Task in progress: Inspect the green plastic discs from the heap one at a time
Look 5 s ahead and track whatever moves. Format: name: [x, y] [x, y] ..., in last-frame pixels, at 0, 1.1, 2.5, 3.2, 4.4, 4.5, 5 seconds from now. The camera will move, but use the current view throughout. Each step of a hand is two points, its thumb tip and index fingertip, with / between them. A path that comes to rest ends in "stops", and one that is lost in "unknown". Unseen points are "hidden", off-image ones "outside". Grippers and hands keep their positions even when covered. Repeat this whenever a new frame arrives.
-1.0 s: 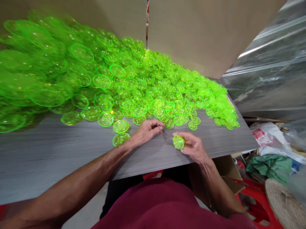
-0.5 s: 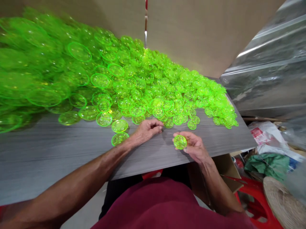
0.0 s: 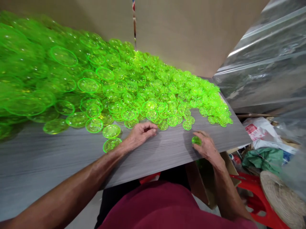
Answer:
green plastic disc: hidden [154, 140] [155, 139] [159, 140] [142, 147] stops
green plastic disc: hidden [162, 135] [169, 135] hidden [165, 142] stops
green plastic disc: hidden hidden hidden [172, 121] [169, 130] stops
left hand: [155, 130]/[157, 130] [158, 145]/[155, 143] [156, 148]/[163, 129] [159, 148]/[159, 141] [155, 134]/[157, 129] [154, 131]/[157, 127] [150, 125]/[154, 124]
right hand: [195, 143]/[191, 133] [170, 142]/[167, 132] [173, 138]/[170, 132] [176, 129]/[173, 123] [171, 144]/[167, 141] [173, 140]/[169, 138] [173, 137]/[166, 133]

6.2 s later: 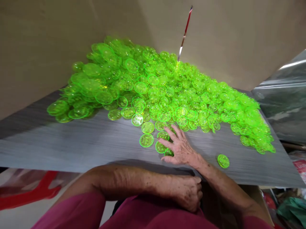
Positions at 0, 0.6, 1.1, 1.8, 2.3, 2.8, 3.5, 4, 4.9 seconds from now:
green plastic disc: [162, 147] [142, 144] [122, 152] [107, 156] stops
green plastic disc: [170, 151] [155, 148] [135, 155] [117, 153] stops
green plastic disc: [147, 141] [137, 132] [114, 139] [95, 141] stops
green plastic disc: hidden hidden hidden hidden [158, 121] [166, 121] [155, 130] [143, 136] [143, 136]
left hand: [195, 202]/[190, 201] [194, 200]/[188, 199] [193, 196]/[186, 193] [192, 199]/[186, 198] [192, 198]/[187, 198] [192, 198]/[187, 199] [193, 197]/[186, 197] [194, 190]/[185, 184] [187, 176]/[182, 183]
right hand: [161, 159]/[157, 140] [148, 160]/[143, 138] [129, 153]/[125, 141] [149, 133]/[142, 134] [161, 120]/[156, 118] [171, 118]/[166, 116] [153, 142]/[151, 144] [127, 118]/[119, 118] [169, 114]/[166, 106]

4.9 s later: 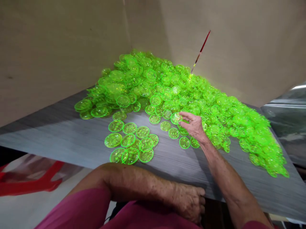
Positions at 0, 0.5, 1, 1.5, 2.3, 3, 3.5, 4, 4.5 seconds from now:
green plastic disc: [176, 118] [155, 137] [154, 138] hidden hidden hidden hidden hidden hidden
green plastic disc: [174, 133] [174, 133] [174, 133] [147, 143] [140, 140] [140, 140] [140, 140] [140, 140] hidden
green plastic disc: [165, 126] [165, 126] [165, 126] [165, 126] [168, 127] [174, 127] [185, 131] stops
green plastic disc: hidden hidden hidden [184, 143] [184, 143] [184, 143] [184, 143] [184, 142] [143, 136]
left hand: [190, 190]/[185, 197] [195, 217]/[188, 214] [196, 217]/[190, 215] [193, 192]/[188, 201] [193, 212]/[187, 208] [196, 215]/[188, 208] unknown
right hand: [179, 122]/[177, 114] [156, 141]/[154, 132] [174, 139]/[172, 136] [153, 145]/[150, 145] [166, 132]/[165, 128] [176, 123]/[172, 121] [195, 115]/[192, 112] [184, 147]/[183, 150] [149, 142]/[147, 145]

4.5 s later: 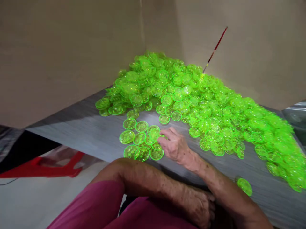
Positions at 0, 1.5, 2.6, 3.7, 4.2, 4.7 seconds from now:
green plastic disc: hidden hidden hidden [223, 147] [217, 156] [215, 158]
left hand: [202, 218]/[194, 218] [226, 211]/[221, 207] [205, 164]/[212, 162] [207, 163]/[206, 164] [205, 159]/[204, 160] [204, 159]/[203, 161]
right hand: [159, 141]/[157, 144] [210, 166]/[204, 162] [225, 155]/[227, 151] [220, 146]/[224, 142] [215, 152]/[213, 147] [223, 157]/[219, 151]

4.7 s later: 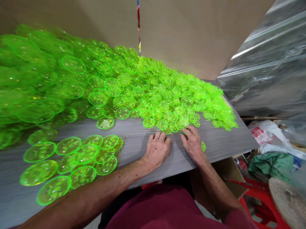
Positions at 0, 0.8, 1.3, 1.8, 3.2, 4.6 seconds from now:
green plastic disc: hidden [161, 152] [152, 151] [145, 150] hidden hidden
green plastic disc: [174, 138] [170, 142] [154, 141] [139, 139] [126, 140] [125, 140]
left hand: [167, 144]/[167, 145] [162, 132]/[166, 135] unknown
right hand: [182, 134]/[178, 130] [172, 148]/[169, 144] unknown

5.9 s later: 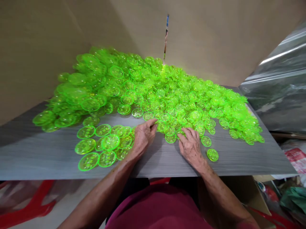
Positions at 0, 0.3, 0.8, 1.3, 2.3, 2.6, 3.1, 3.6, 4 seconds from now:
green plastic disc: [161, 127] [161, 126] [157, 131] [142, 135] hidden hidden hidden hidden hidden
bunch of green plastic discs: hidden hidden hidden [122, 143] [113, 144] [111, 145] [108, 143] [105, 143] [100, 142]
left hand: [155, 125]/[157, 121] [156, 125]/[158, 122] [152, 130]/[155, 125] [116, 130]/[118, 126] [119, 156]/[97, 136] [116, 155]/[97, 135] [114, 153]/[96, 134] [114, 155]/[91, 134] [109, 154]/[87, 135]
right hand: [180, 139]/[177, 135] [179, 140]/[176, 137] [186, 143]/[184, 139] [187, 141]/[182, 140] [132, 161]/[127, 140] [124, 161]/[120, 138] [117, 160]/[106, 140] [118, 158]/[106, 135] [111, 155]/[97, 137]

